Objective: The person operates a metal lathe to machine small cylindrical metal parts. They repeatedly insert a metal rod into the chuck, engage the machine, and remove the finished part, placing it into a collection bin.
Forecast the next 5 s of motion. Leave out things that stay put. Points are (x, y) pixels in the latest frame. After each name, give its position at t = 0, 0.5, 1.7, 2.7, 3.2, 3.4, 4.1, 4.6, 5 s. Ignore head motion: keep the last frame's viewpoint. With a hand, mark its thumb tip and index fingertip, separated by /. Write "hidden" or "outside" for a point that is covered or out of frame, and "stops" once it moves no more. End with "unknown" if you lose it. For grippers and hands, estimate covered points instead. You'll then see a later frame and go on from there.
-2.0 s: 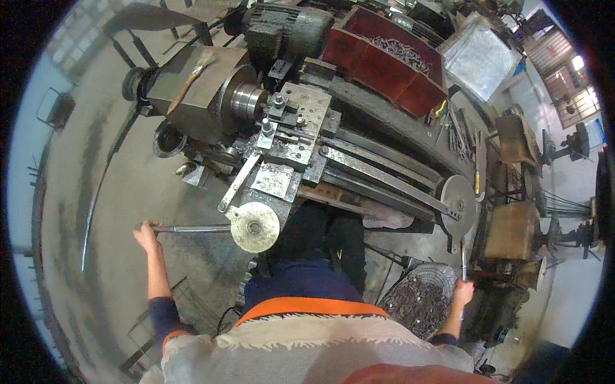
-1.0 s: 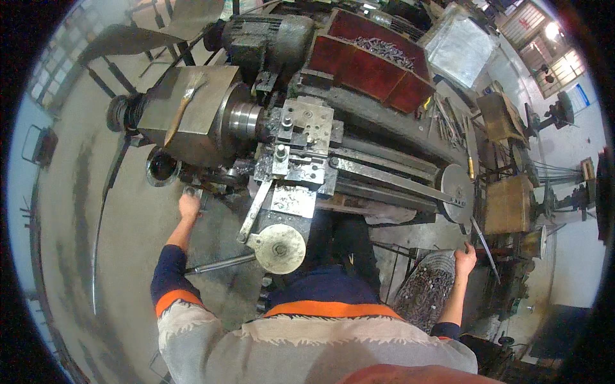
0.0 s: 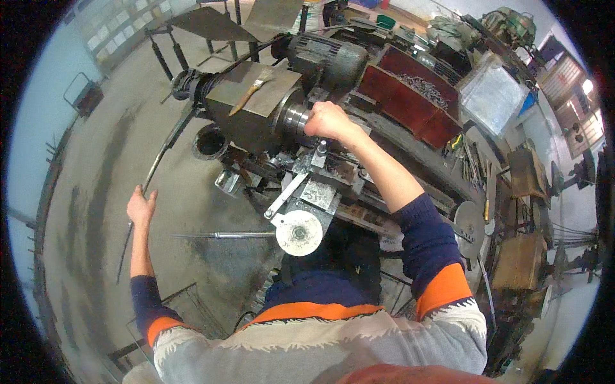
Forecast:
steel cross-slide lever with brass-colored disc: (226, 235) (226, 235) (226, 235) (226, 235) (226, 235) (226, 235) (229, 229) (229, 228) (238, 205)
steel carriage feed lever with gray disc: (486, 286) (486, 286) (486, 286) (486, 286) (486, 286) (486, 286) (465, 285) (467, 285) (482, 287)
long steel collet clamp lever: (148, 180) (173, 163) (163, 183) (140, 168) (151, 164) stops
steel lathe carriage with tool posts: (334, 156) (334, 156) (334, 156) (334, 156) (334, 156) (334, 156) (338, 150) (339, 150) (340, 142)
left hand: (155, 192)/(143, 192) (189, 171)/(182, 165) (147, 201)/(145, 188) (156, 156)/(153, 143) (214, 175)/(215, 172) (199, 191)/(196, 178) (174, 205)/(173, 204) (173, 205)/(172, 202) (194, 168)/(191, 166)
right hand: (312, 130)/(314, 126) (321, 127)/(315, 118) (320, 132)/(319, 128) (367, 135)/(361, 119) (470, 231)/(469, 221) (480, 255)/(486, 245) (462, 302)/(465, 302) (462, 300)/(465, 302) (480, 289)/(482, 292)

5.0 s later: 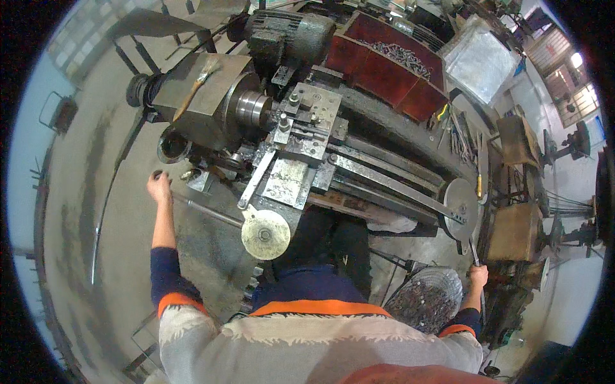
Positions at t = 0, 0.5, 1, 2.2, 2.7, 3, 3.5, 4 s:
steel cross-slide lever with brass-colored disc: (204, 209) (210, 195) (211, 196) (200, 196) stops
steel carriage feed lever with gray disc: (478, 269) (462, 269) (488, 260) stops
long steel collet clamp lever: (111, 187) (111, 187) (111, 187) (111, 187) (117, 201) (130, 201) (145, 176) (145, 176)
small cylindrical metal part: (268, 113) (268, 113) (268, 113) (268, 113) (259, 111) (258, 111) (333, 191) (341, 192)
left hand: (164, 171)/(161, 169) (178, 152)/(177, 150) (179, 149)/(177, 148) (189, 186)/(185, 182) (124, 207)/(114, 211) (140, 217)/(129, 217) (322, 198)/(330, 182) (331, 197)/(337, 186)
right hand: (475, 267)/(478, 270) (459, 281)/(462, 285) (482, 253)/(489, 255) (426, 173)/(429, 154) (271, 127)/(271, 117) (272, 125)/(270, 114) (342, 232)/(331, 200) (351, 234)/(337, 202)

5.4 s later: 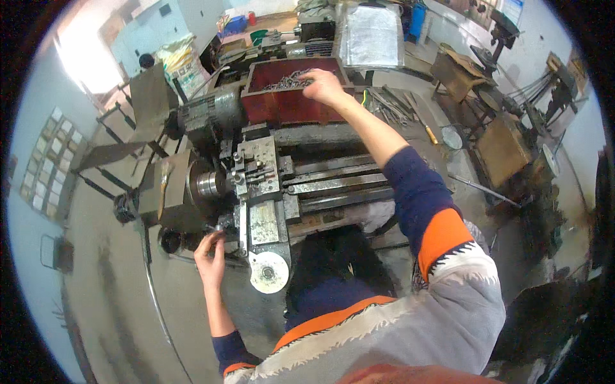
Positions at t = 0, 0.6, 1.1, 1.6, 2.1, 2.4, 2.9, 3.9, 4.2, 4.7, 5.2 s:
long steel collet clamp lever: (152, 288) (152, 288) (152, 288) (152, 288) (152, 288) (152, 288) (152, 288) (150, 299) (127, 287) stops
small cylindrical metal part: hidden hidden hidden (448, 249) (339, 202) (292, 210) (246, 216) (231, 182) (234, 179) (228, 183) (228, 183)
left hand: (220, 241)/(220, 235) (211, 246)/(206, 237) (210, 246)/(208, 236) (215, 245)/(214, 239) (309, 212)/(301, 206) (295, 214)/(289, 214) (244, 216)/(251, 220) (158, 321)/(154, 319) (125, 309)/(124, 310) (201, 265)/(194, 265) (191, 280)/(186, 277)
right hand: (306, 94)/(302, 81) (421, 241)/(421, 230) (449, 253)/(451, 249) (448, 252)/(452, 243) (361, 235)/(344, 210) (323, 236)/(301, 218) (276, 223)/(252, 222) (241, 184)/(236, 181) (241, 182)/(239, 179) (251, 182)/(240, 172) (429, 166)/(426, 153)

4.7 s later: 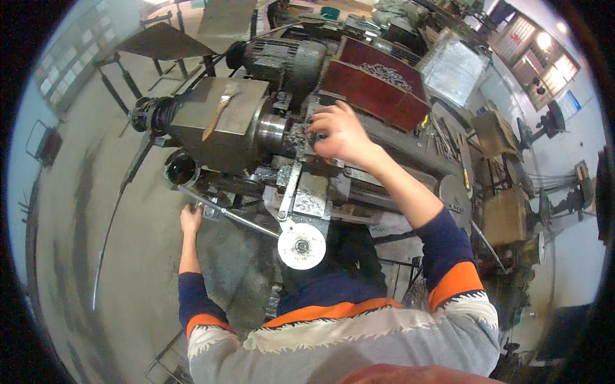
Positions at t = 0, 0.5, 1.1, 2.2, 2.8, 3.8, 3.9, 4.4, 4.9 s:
steel cross-slide lever with brass-colored disc: (229, 213) (229, 213) (237, 217) (237, 215) (227, 261) (228, 262) (223, 265) (229, 264) (229, 264)
steel carriage feed lever with gray disc: (489, 246) (489, 246) (479, 253) (474, 259) (469, 255) (486, 242) (486, 241) (488, 247) (488, 247)
steel lathe carriage with tool posts: (325, 144) (325, 144) (324, 139) (331, 140) (329, 152) (340, 151) (340, 152) (323, 161) (323, 161)
left hand: (202, 207)/(193, 205) (184, 220)/(179, 214) (188, 178)/(189, 182) (189, 182)/(191, 186) (170, 263)/(167, 263) (167, 267)/(170, 272) (157, 261)/(158, 268) (204, 204)/(198, 204) (202, 208)/(197, 205)
right hand: (322, 147)/(313, 132) (461, 205)/(463, 193) (472, 255)/(477, 254) (466, 259)/(474, 261) (466, 267)/(469, 271) (479, 244)/(484, 246) (480, 242)/(486, 243) (459, 254)/(466, 245) (465, 215)/(468, 205)

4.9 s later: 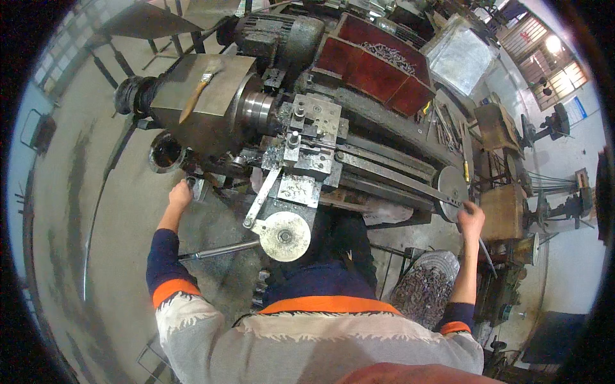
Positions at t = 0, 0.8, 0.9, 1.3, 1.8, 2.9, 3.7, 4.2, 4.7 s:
steel carriage feed lever with gray disc: (486, 252) (486, 252) (486, 252) (486, 252) (486, 252) (486, 252) (486, 252) (486, 252) (467, 251)
long steel collet clamp lever: (102, 190) (130, 222) (131, 226) (119, 244) (119, 244) (118, 208) (103, 199) stops
small cylindrical metal part: (279, 115) (274, 108) (273, 108) (263, 120) (279, 128) (281, 111) stops
left hand: (190, 190)/(185, 186) (142, 226)/(127, 231) (145, 229)/(132, 235) (227, 130)/(242, 143) (279, 130)/(281, 145) (115, 240)/(112, 234) (188, 194)/(182, 189) (163, 215)/(158, 207) (148, 239)/(150, 237)
right hand: (462, 212)/(466, 202) (279, 114)/(285, 108) (278, 114)/(284, 109) (292, 147)/(268, 127) (296, 160)/(283, 145) (285, 117)/(287, 113) (366, 122)/(358, 107) (467, 216)/(471, 206) (462, 256)/(466, 254)

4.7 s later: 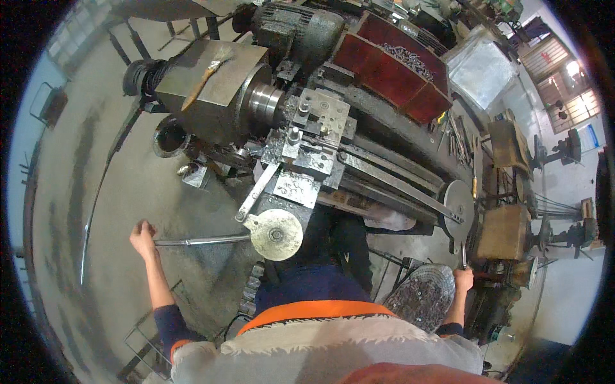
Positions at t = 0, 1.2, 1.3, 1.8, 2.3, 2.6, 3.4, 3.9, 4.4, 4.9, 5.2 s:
steel cross-slide lever with brass-colored disc: (200, 241) (214, 201) (217, 194) (220, 198) (218, 199) (210, 200) stops
steel carriage feed lever with gray disc: (464, 269) (472, 265) (466, 267) (465, 268) (485, 261) stops
long steel collet clamp lever: (102, 180) (102, 180) (102, 180) (102, 180) (102, 180) (102, 180) (102, 180) (114, 194) (126, 206) stops
steel lathe carriage with tool posts: (315, 133) (321, 121) stops
small cylindrical metal part: (282, 109) (282, 109) (282, 109) (282, 109) (282, 109) (282, 109) (282, 109) (273, 108) (302, 164) (340, 180) (352, 157)
left hand: (144, 223)/(147, 221) (167, 156)/(163, 154) (175, 144)/(172, 141) (173, 148)/(170, 145) (173, 146)/(172, 148) (179, 175)/(172, 171) (181, 177)/(176, 172) (123, 201)/(110, 203) (204, 182)/(203, 164) (339, 188)/(346, 175) (311, 177)/(315, 167)
right hand: (460, 272)/(464, 270) (468, 263)/(470, 268) (461, 270)/(464, 274) (456, 272)/(460, 276) (473, 250)/(483, 247) (446, 266)/(460, 259) (424, 174)/(424, 152) (282, 123)/(281, 114) (324, 206)/(308, 177) (357, 227)/(340, 193) (366, 196)/(357, 168)

